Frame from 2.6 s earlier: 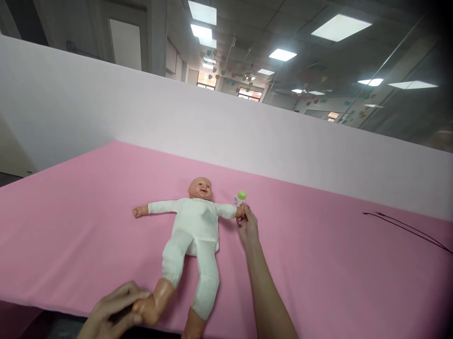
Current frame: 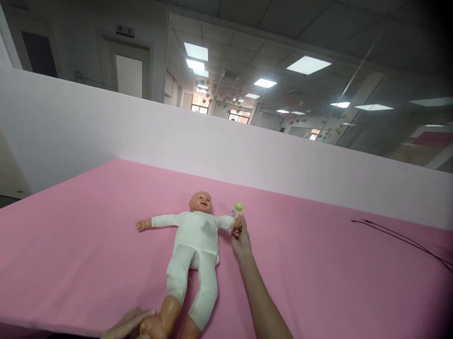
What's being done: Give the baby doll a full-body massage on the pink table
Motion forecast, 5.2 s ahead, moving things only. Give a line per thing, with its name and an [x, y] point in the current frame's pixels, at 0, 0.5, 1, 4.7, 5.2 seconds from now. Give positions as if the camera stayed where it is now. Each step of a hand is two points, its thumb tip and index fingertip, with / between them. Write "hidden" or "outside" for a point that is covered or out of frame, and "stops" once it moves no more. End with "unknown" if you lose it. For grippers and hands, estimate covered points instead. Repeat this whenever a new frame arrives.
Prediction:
right hand: [240, 218]/[238, 222] [221, 223]/[221, 230] [234, 219]/[233, 223] [223, 303]/[232, 277] [218, 266]/[211, 258]

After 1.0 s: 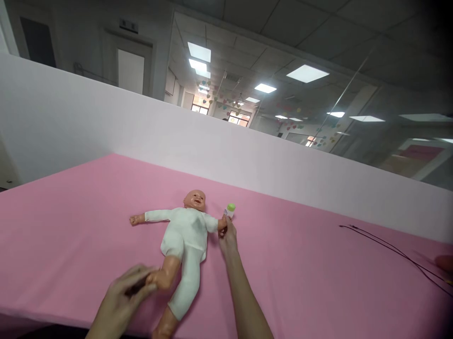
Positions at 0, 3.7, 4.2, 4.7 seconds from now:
left hand: [157, 280]/[160, 276] [163, 198]/[158, 204] [181, 216]/[177, 221] [156, 198]/[152, 211]
right hand: [225, 216]/[224, 221] [208, 296]/[219, 271] [205, 259]/[200, 252] [212, 275]/[214, 262]

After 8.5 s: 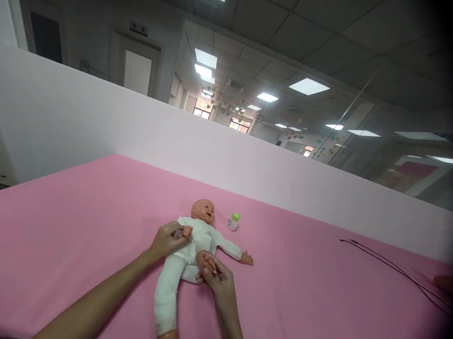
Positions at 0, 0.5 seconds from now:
left hand: [189, 234]/[187, 232] [179, 220]/[175, 226]
right hand: [205, 270]/[202, 255] [210, 322]/[204, 296]

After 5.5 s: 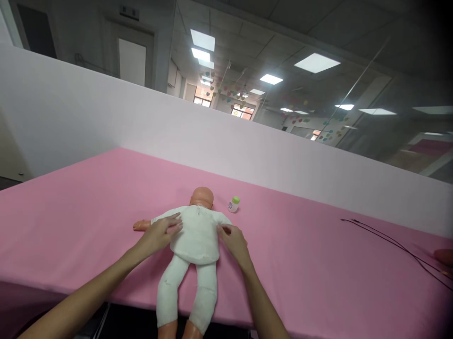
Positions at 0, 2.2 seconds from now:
left hand: [185, 223]/[187, 223] [207, 195]/[214, 200]
right hand: [216, 223]/[215, 230] [204, 204]/[207, 192]

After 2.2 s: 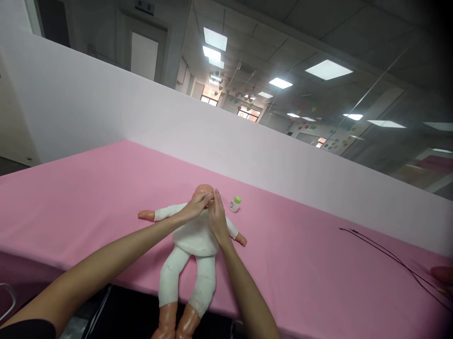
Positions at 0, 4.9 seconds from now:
left hand: [211, 192]/[217, 198] [192, 212]/[191, 216]
right hand: [207, 200]/[211, 190] [211, 221]/[208, 218]

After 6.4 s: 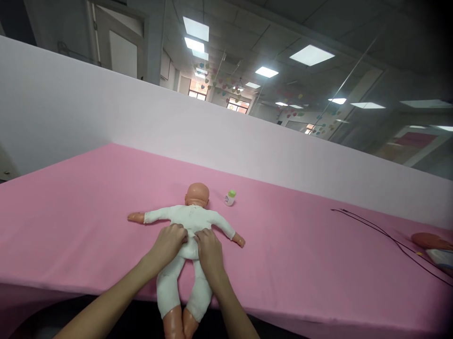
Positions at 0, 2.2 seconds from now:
baby doll with white cloth body: [190, 235] [178, 319]
right hand: [199, 238]/[194, 243] [220, 288]/[202, 276]

